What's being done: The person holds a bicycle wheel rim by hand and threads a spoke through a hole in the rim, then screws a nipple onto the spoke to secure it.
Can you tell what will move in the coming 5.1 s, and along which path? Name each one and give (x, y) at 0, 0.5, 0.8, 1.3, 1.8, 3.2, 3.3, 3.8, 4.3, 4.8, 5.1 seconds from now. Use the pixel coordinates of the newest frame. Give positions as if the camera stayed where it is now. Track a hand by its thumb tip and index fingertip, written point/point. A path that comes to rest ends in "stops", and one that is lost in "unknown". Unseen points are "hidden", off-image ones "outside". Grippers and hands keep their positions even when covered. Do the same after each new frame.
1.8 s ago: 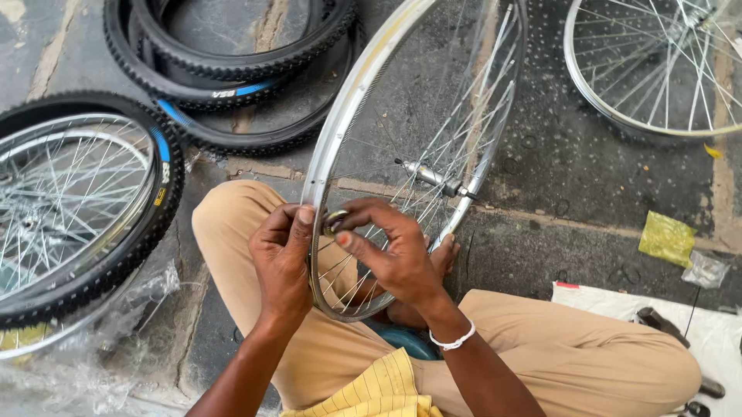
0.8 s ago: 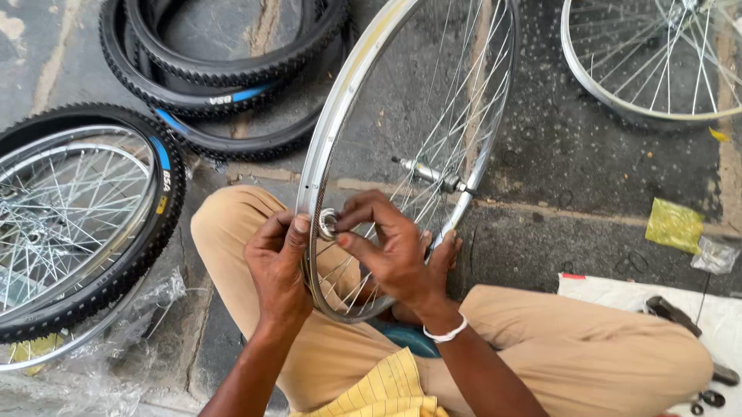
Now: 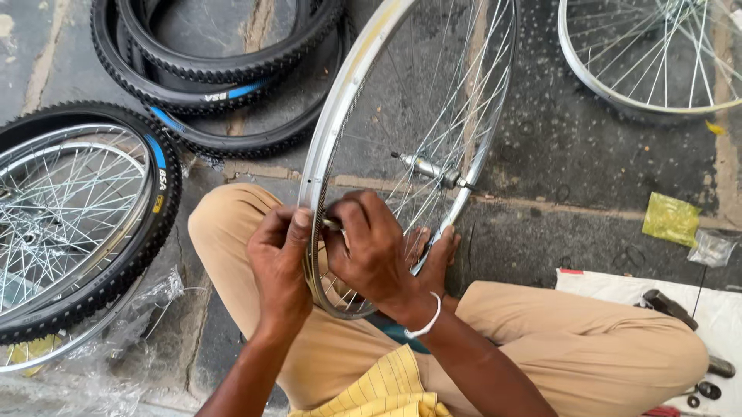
silver spoked bicycle wheel: (424, 167) (420, 171) (423, 172) (419, 173) (422, 172) (411, 178) (420, 170) (428, 171) stops
small round metal spoke key: (330, 221) (338, 188) (316, 199) (312, 200) (316, 199) (353, 179) (364, 176) (332, 207) (328, 206) (331, 207) (355, 190)
left hand: (300, 214)/(314, 214) (289, 191)/(309, 218) (289, 198)/(298, 210) (286, 206)/(298, 193) (288, 197)/(299, 192) (289, 141)/(308, 181) (301, 170)/(315, 206) (301, 200)/(311, 198) (296, 199)/(309, 203) (292, 181)/(302, 198) (307, 194)/(313, 228)
right hand: (330, 220)/(335, 208) (333, 208)/(341, 175) (323, 224)/(311, 180) (305, 222)/(324, 198) (311, 224)/(328, 218) (343, 198)/(364, 175) (354, 192)/(372, 163) (324, 212)/(332, 176) (341, 223)/(341, 212) (330, 219)/(331, 203) (349, 211)/(360, 185)

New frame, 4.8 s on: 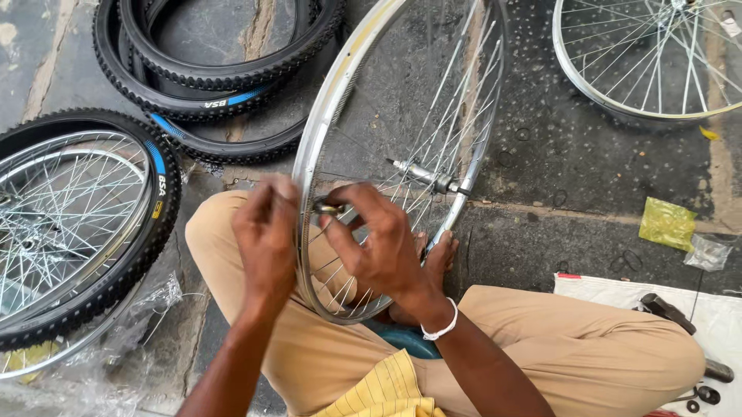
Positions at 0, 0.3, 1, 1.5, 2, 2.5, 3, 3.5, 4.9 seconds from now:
small round metal spoke key: (328, 208) (352, 192) (339, 209) (318, 211) (320, 215) (319, 212) (318, 216) (350, 209) (327, 220)
left hand: (290, 183)/(300, 200) (304, 195)/(310, 229) (295, 213)/(302, 201) (293, 208)/(297, 206) (289, 212)/(298, 206) (283, 207)/(292, 208) (290, 214)/(295, 205) (280, 178)/(297, 207) (299, 213)/(308, 218)
right hand: (327, 220)/(328, 204) (346, 212)/(357, 186) (340, 216)/(342, 200) (324, 234)/(318, 195) (313, 225)/(324, 191) (339, 232)/(332, 215) (318, 222)/(318, 179) (341, 219)/(344, 206) (340, 245)/(338, 224)

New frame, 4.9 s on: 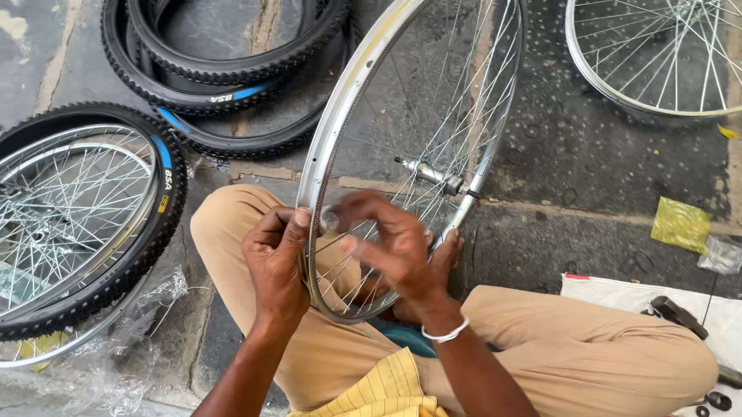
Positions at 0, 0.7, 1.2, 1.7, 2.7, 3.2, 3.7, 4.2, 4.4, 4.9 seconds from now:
small round metal spoke key: (329, 219) (332, 215) (356, 181) (324, 209) (321, 204) (323, 207) (330, 204) (362, 188) (329, 209) (332, 209)
left hand: (301, 211)/(311, 215) (305, 219)/(320, 216) (289, 158)/(307, 197) (296, 213)/(300, 202) (294, 213)/(295, 193) (302, 206)/(306, 199) (302, 206)/(314, 205) (297, 189)/(312, 222) (298, 212)/(311, 223) (303, 203)/(311, 208)
right hand: (343, 244)/(341, 223) (325, 235)/(340, 217) (350, 203)/(371, 170) (322, 230)/(333, 204) (322, 225)/(335, 189) (321, 219)/(336, 200) (325, 211)/(336, 190) (355, 206)/(370, 180) (333, 237)/(337, 194) (346, 228)/(344, 211)

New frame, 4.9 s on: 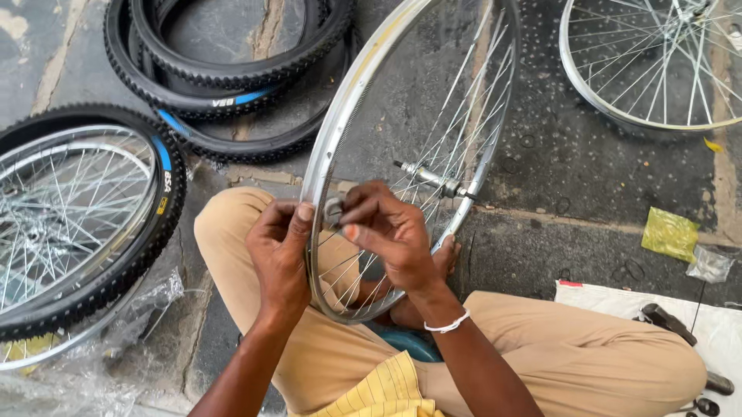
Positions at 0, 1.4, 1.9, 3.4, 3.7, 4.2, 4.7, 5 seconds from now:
small round metal spoke key: (334, 211) (330, 216) (321, 217) (328, 211) (368, 206) (333, 225) (334, 219) (342, 224)
left hand: (305, 205)/(312, 211) (298, 207)/(311, 224) (289, 206)/(296, 206) (288, 177)/(307, 187) (303, 195)/(318, 221) (306, 216)/(319, 218) (309, 216)/(322, 220) (316, 217)/(329, 216)
right hand: (347, 230)/(346, 213) (337, 242)/(337, 208) (313, 234)/(315, 191) (326, 229)/(337, 211) (365, 217)/(372, 190) (342, 224)/(341, 211) (329, 218)/(341, 218) (342, 223)/(347, 207)

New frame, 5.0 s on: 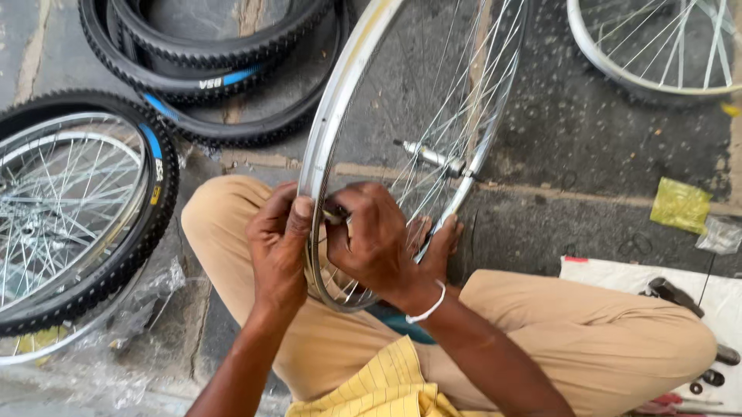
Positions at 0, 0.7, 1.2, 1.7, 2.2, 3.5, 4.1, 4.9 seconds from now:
silver spoked bicycle wheel: (429, 155) (423, 156) (423, 166) (420, 160) (425, 161) (411, 165) (426, 164) (426, 161)
small round metal spoke key: (334, 213) (345, 201) (332, 207) (346, 177) (321, 198) (349, 183) (333, 208) (339, 201)
left hand: (306, 206)/(321, 205) (304, 198)/(311, 190) (303, 207)/(314, 212) (289, 153)/(305, 187) (291, 195)/(296, 198) (276, 157)/(301, 178) (306, 203)/(316, 200) (308, 196)/(326, 199)
right hand: (334, 212)/(338, 195) (350, 205)/(353, 186) (324, 224)/(333, 200) (341, 199)/(365, 165) (332, 210)/(317, 189) (339, 197)/(354, 179) (344, 206)/(343, 195) (334, 219)/(348, 204)

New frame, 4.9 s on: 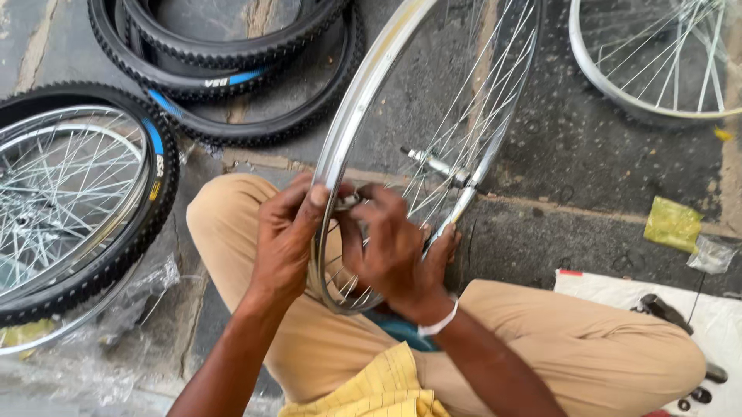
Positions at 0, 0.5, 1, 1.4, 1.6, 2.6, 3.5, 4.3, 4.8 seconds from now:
small round metal spoke key: (349, 200) (345, 201) (336, 212) (334, 206) (339, 210) (345, 202) (340, 199) (351, 213) (365, 178)
left hand: (319, 195)/(335, 198) (311, 162)/(322, 200) (308, 212)/(312, 211) (309, 210)/(315, 218) (307, 208)/(306, 210) (319, 192)/(324, 196) (309, 198)/(320, 207) (327, 213)/(341, 208) (310, 160)/(315, 191)
right hand: (343, 219)/(359, 204) (342, 226)/(351, 201) (340, 247)/(336, 187) (339, 220)/(337, 186) (341, 239)/(341, 195) (337, 214)/(361, 175) (354, 239)/(351, 183) (346, 220)/(360, 203) (358, 197)/(378, 165)

